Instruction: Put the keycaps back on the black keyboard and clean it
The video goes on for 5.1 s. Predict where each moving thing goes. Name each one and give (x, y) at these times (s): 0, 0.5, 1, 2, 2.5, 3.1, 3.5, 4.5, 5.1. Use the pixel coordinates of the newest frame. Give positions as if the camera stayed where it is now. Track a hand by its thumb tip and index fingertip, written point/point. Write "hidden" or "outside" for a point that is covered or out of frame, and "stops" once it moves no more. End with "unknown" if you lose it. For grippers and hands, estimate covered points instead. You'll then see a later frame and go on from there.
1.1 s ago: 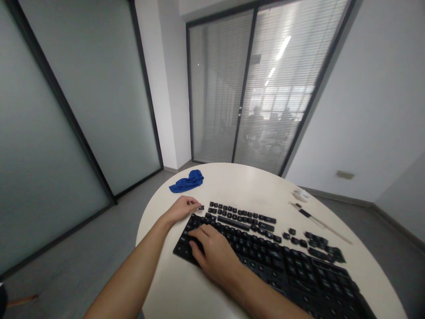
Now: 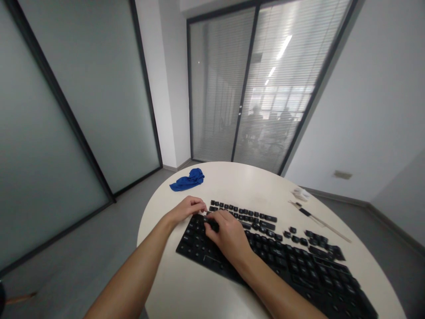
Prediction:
small black keycap: (206, 219) (182, 246) stops
small black keycap: (209, 214) (209, 214) (209, 214) (209, 214) (209, 214) (209, 214) (208, 205) (189, 253) (187, 253)
left hand: (207, 206)/(205, 213) (205, 209)/(202, 213) (204, 209)/(202, 213) (204, 209)/(201, 213) (205, 210)/(203, 211) (210, 213)/(207, 213) (207, 205)/(206, 207) (200, 202)/(202, 199) (199, 204)/(200, 201)
right hand: (208, 224)/(206, 220) (185, 249)/(180, 245) (181, 251)/(175, 248) (182, 251)/(179, 251) (184, 253)/(181, 251) (186, 254)/(180, 250) (203, 231)/(197, 227) (190, 257)/(189, 255) (186, 255)/(188, 253)

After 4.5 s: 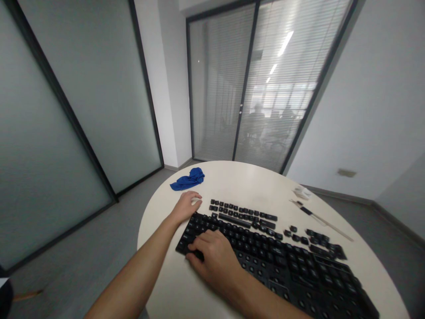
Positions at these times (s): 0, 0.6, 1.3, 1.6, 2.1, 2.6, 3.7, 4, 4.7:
small black keycap: (212, 201) (212, 201) (212, 201) (212, 201) (212, 201) (212, 201) (212, 201) (209, 196) (212, 210)
left hand: (200, 201)/(202, 198) (199, 202)/(200, 200) (199, 202)/(200, 201) (199, 203)/(200, 201) (199, 202)/(200, 201) (199, 202)/(200, 201) (214, 200)/(213, 201) (210, 196)/(210, 198) (214, 215)/(212, 215)
right hand: (189, 255)/(188, 253) (186, 254)/(188, 251) (191, 255)/(189, 249) (191, 254)/(188, 251) (191, 253)/(188, 252) (190, 253)/(186, 253) (193, 253)/(188, 254) (194, 252)/(188, 248) (214, 219)/(210, 213)

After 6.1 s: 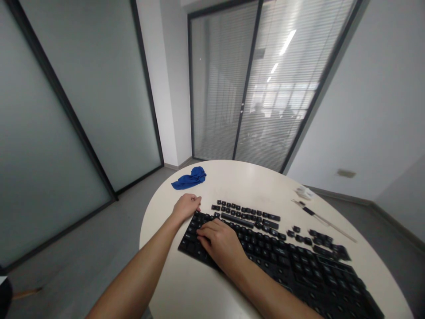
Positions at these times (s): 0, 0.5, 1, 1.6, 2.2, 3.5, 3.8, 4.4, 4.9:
small black keycap: (213, 207) (213, 207) (213, 207) (213, 207) (213, 207) (217, 210) (218, 212) (197, 241) (199, 243)
left hand: (200, 198)/(200, 206) (200, 198)/(200, 206) (201, 198)/(200, 206) (201, 198)/(200, 206) (206, 201)/(204, 207) (219, 213)/(220, 207) (218, 215)/(219, 207) (205, 199)/(203, 207) (205, 201)/(203, 208)
right hand: (200, 237)/(195, 236) (201, 237)/(197, 238) (203, 238)/(197, 237) (202, 237)/(200, 235) (201, 237)/(200, 237) (219, 220)/(218, 212) (219, 220)/(215, 216) (197, 247)/(197, 241) (203, 245)/(199, 248)

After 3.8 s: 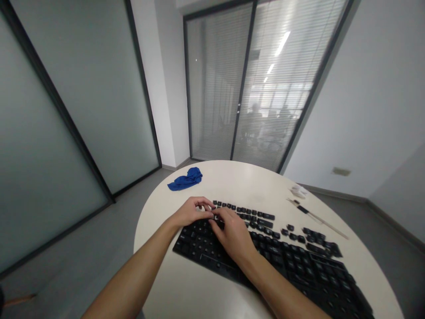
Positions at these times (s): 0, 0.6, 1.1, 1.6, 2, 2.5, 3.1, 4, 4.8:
small black keycap: (213, 212) (192, 241) stops
left hand: (213, 215)/(214, 207) (201, 200)/(199, 207) (201, 201)/(199, 208) (205, 205)/(203, 209) (206, 206)/(205, 210) (206, 207)/(205, 210) (209, 211)/(206, 213) (213, 212)/(210, 215) (211, 205)/(210, 209)
right hand: (213, 220)/(210, 216) (192, 247)/(192, 242) (197, 245)/(194, 249) (199, 248)/(194, 250) (204, 241)/(195, 240) (203, 238)/(193, 241) (200, 237)/(190, 233) (200, 237)/(191, 231) (208, 221)/(205, 218)

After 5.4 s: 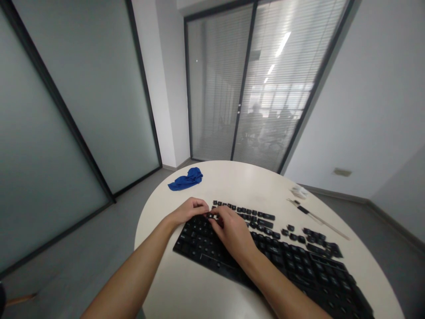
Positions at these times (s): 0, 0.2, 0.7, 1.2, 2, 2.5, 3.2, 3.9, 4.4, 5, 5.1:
small black keycap: (211, 214) (206, 228) (193, 253) stops
long black spacebar keycap: (233, 220) (233, 220) (233, 220) (233, 220) (233, 220) (230, 219) (230, 216) (217, 260) (218, 263) stops
left hand: (210, 208)/(207, 216) (206, 199)/(206, 207) (205, 201)/(203, 209) stops
right hand: (214, 220)/(210, 215) (208, 232)/(206, 228) (195, 254)/(192, 253) (194, 255)/(194, 260) (199, 254)/(200, 260) (243, 222)/(240, 222) (242, 218)/(242, 219) (236, 265)/(232, 265) (237, 272)/(234, 266) (225, 265)/(219, 259) (225, 267)/(219, 262)

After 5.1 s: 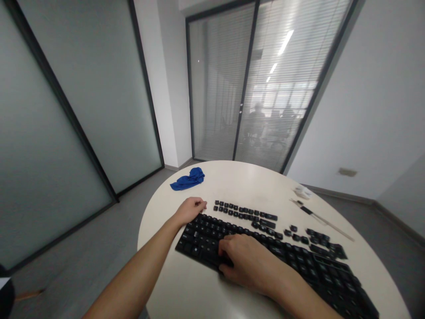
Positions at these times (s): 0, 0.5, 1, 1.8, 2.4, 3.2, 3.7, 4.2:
long black spacebar keycap: (220, 264) (220, 264) (219, 265) (218, 264) (220, 255) (218, 253) (217, 263) (216, 264)
right hand: (227, 266)/(222, 262) (228, 270)/(224, 268) (218, 272)/(210, 266) (218, 271)/(214, 267) (222, 264)/(213, 255) (218, 261)/(217, 257) (220, 270)/(217, 263) (221, 271)/(217, 270)

